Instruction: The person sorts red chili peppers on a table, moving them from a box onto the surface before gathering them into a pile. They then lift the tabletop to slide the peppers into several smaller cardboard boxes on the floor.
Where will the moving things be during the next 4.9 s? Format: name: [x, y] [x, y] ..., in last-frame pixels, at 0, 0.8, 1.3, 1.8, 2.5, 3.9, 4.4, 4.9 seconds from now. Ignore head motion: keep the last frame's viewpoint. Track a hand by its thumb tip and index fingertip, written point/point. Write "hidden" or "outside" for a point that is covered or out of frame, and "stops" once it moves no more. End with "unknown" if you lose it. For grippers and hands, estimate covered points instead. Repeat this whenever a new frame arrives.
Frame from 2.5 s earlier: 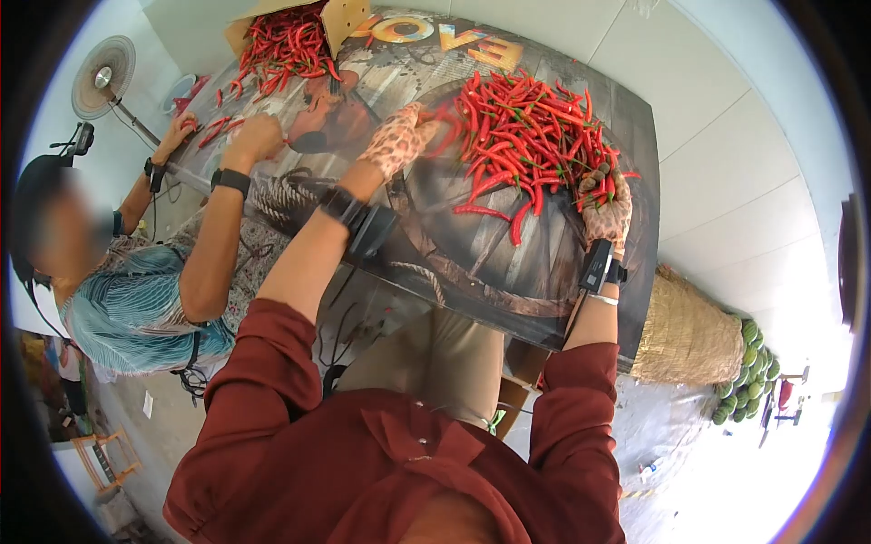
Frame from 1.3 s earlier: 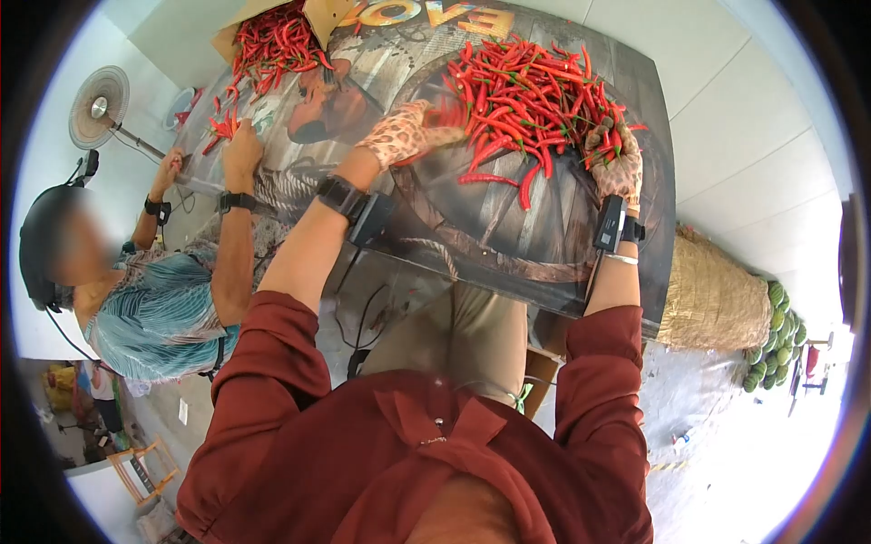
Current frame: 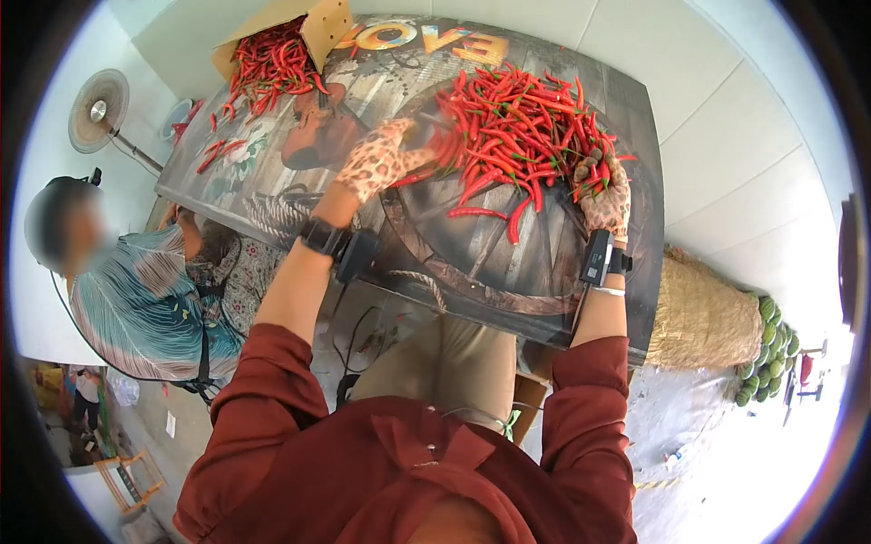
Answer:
left hand: [428, 158]/[410, 128] [394, 166]/[386, 159] [424, 149]/[415, 135] [428, 144]/[418, 137] [430, 111]/[431, 112] [419, 122]/[427, 117] [417, 115]/[424, 110] [464, 162]/[436, 118]

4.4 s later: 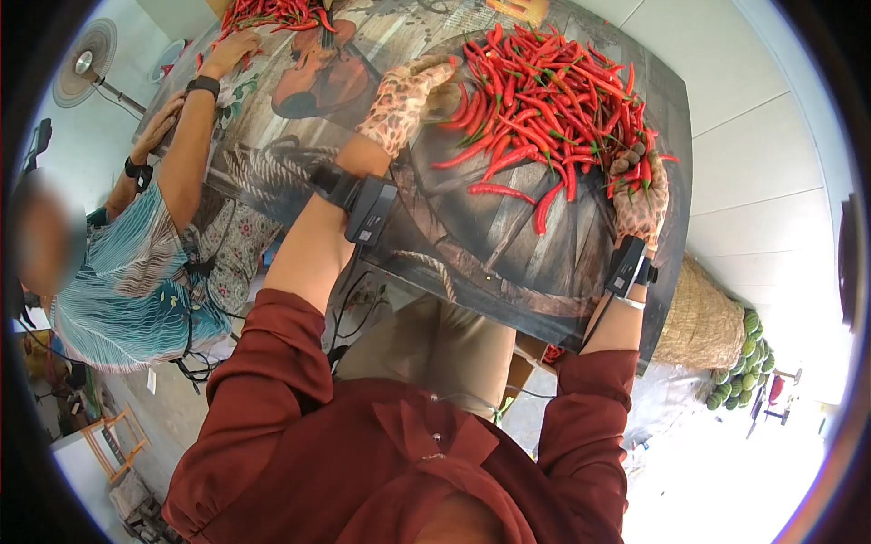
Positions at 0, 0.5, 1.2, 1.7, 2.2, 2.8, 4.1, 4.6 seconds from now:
bunch of red chili peppers: [633, 171] [634, 172] [634, 170] [634, 173] [634, 171] [634, 170] [613, 168] [609, 179]
left hand: [447, 67]/[455, 62] [497, 131]/[467, 74] [497, 127]/[473, 77] [478, 116]/[462, 74] [461, 136]/[439, 86] [469, 161]/[464, 122] [608, 146]/[600, 115] [610, 159]/[609, 117]
right hand: [654, 153]/[645, 137] [654, 155]/[646, 141] [655, 155]/[646, 139] [656, 156]/[649, 143] [655, 156]/[649, 145] [655, 155]/[648, 144] [640, 147]/[626, 123] [627, 152]/[611, 130]

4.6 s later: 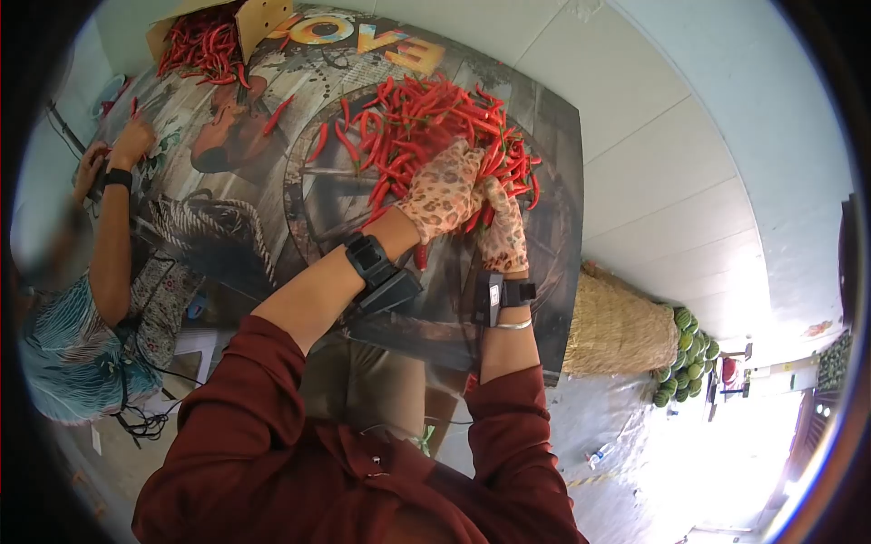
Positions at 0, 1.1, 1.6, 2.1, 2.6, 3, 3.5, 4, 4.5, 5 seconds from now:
bunch of red chili peppers: [483, 208] [480, 197] [483, 202] [486, 211] [484, 216] [485, 212] [498, 208] [562, 329] [541, 429] hidden
single red chili pepper: [276, 116] [276, 116] [276, 116] [276, 116] [276, 116] [317, 142] hidden hidden hidden hidden
left hand: [481, 190]/[480, 152] [482, 200]/[482, 149] [473, 182]/[486, 154] [484, 193]/[494, 162] [356, 132]/[355, 111] [317, 122]/[304, 110] [356, 155]/[344, 131] [359, 155]/[349, 130] [345, 152]/[346, 127] [352, 158]/[350, 129]
right hand: [497, 181]/[484, 164] [488, 178]/[487, 163] [500, 178]/[495, 164] [495, 183]/[489, 170] [497, 188]/[490, 181] [499, 184]/[491, 176] [510, 187]/[503, 176] [583, 321]/[578, 296] [553, 422]/[556, 414] [535, 372]/[545, 370]

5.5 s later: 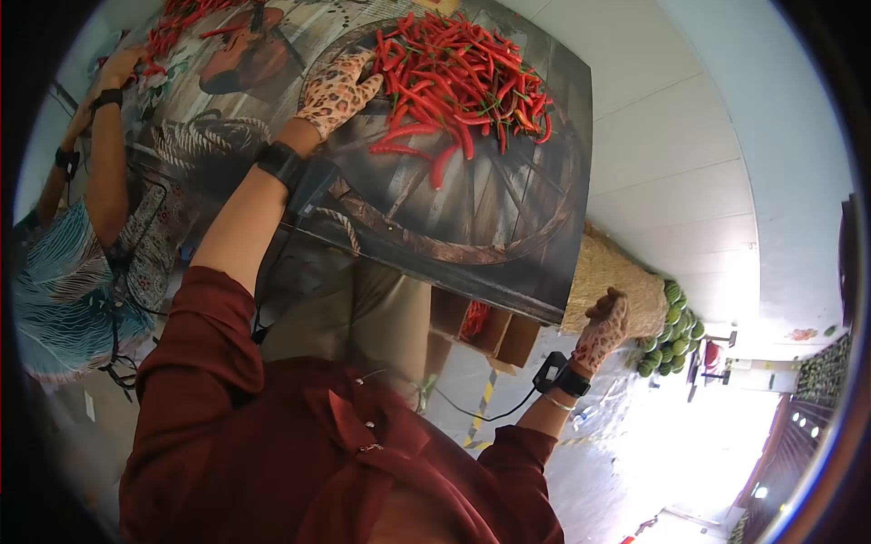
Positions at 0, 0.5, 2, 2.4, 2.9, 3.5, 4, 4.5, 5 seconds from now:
bunch of red chili peppers: hidden hidden [447, 106] [445, 134] [447, 143] [447, 138] [443, 141] [536, 80] [574, 147]
right hand: [617, 297]/[606, 289] [444, 173]/[455, 159] [422, 123]/[445, 82] [420, 131]/[450, 90] [422, 138]/[445, 97] [423, 132]/[438, 79] [416, 128]/[431, 87] [510, 75]/[518, 66] [592, 130]/[582, 119]

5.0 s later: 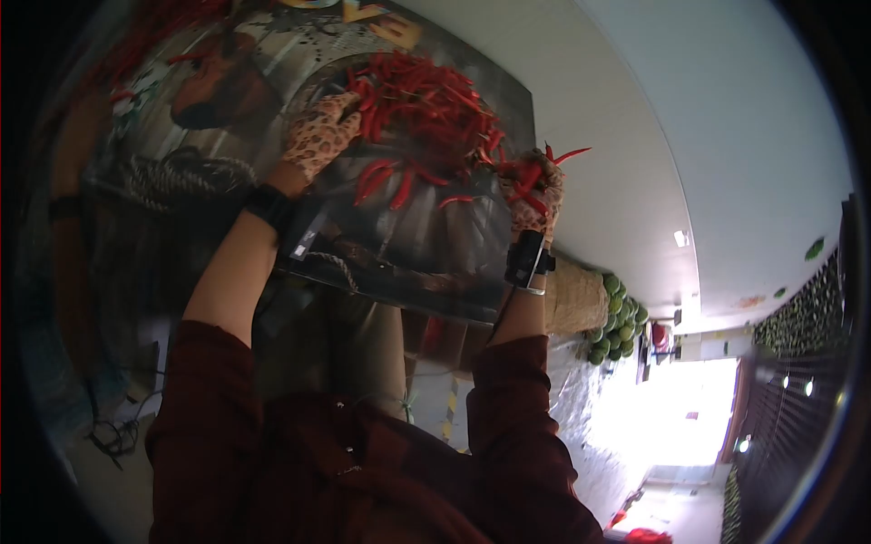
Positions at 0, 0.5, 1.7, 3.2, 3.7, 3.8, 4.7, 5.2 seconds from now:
bunch of red chili peppers: [532, 180] [565, 327] hidden hidden hidden hidden hidden hidden
left hand: [358, 119]/[358, 96] [338, 120]/[350, 103] [346, 117]/[346, 98] [358, 116]/[352, 96] [373, 74]/[382, 55] [374, 77]/[384, 61] [347, 155]/[339, 115] [328, 122]/[312, 92]
right hand: [548, 165]/[538, 155] [583, 323]/[580, 308] [509, 327]/[506, 324] [532, 166]/[525, 159] [527, 164]/[517, 158] stops

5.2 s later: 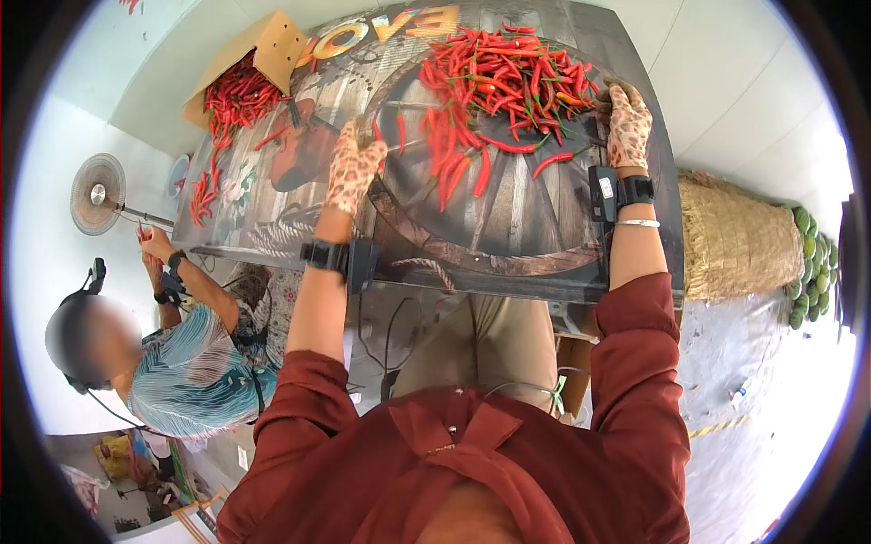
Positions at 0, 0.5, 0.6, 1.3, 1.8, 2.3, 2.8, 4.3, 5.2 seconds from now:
bunch of red chili peppers: hidden hidden [427, 124] [403, 125] [372, 125] [406, 90] [415, 89] [421, 106] [488, 61]
left hand: [385, 142]/[365, 122] [459, 134]/[409, 94] [454, 139]/[410, 95] [410, 119]/[400, 108] [376, 112]/[379, 117] [406, 80]/[398, 79] [431, 81]/[408, 73] [432, 115]/[410, 85] [503, 98]/[481, 59]
right hand: [615, 87]/[606, 80] [611, 87]/[604, 81] [610, 87]/[604, 81] [609, 88]/[602, 82] [607, 88]/[601, 82] [608, 88]/[601, 82] [606, 88]/[600, 82] [606, 88]/[599, 82] [515, 94]/[502, 67]

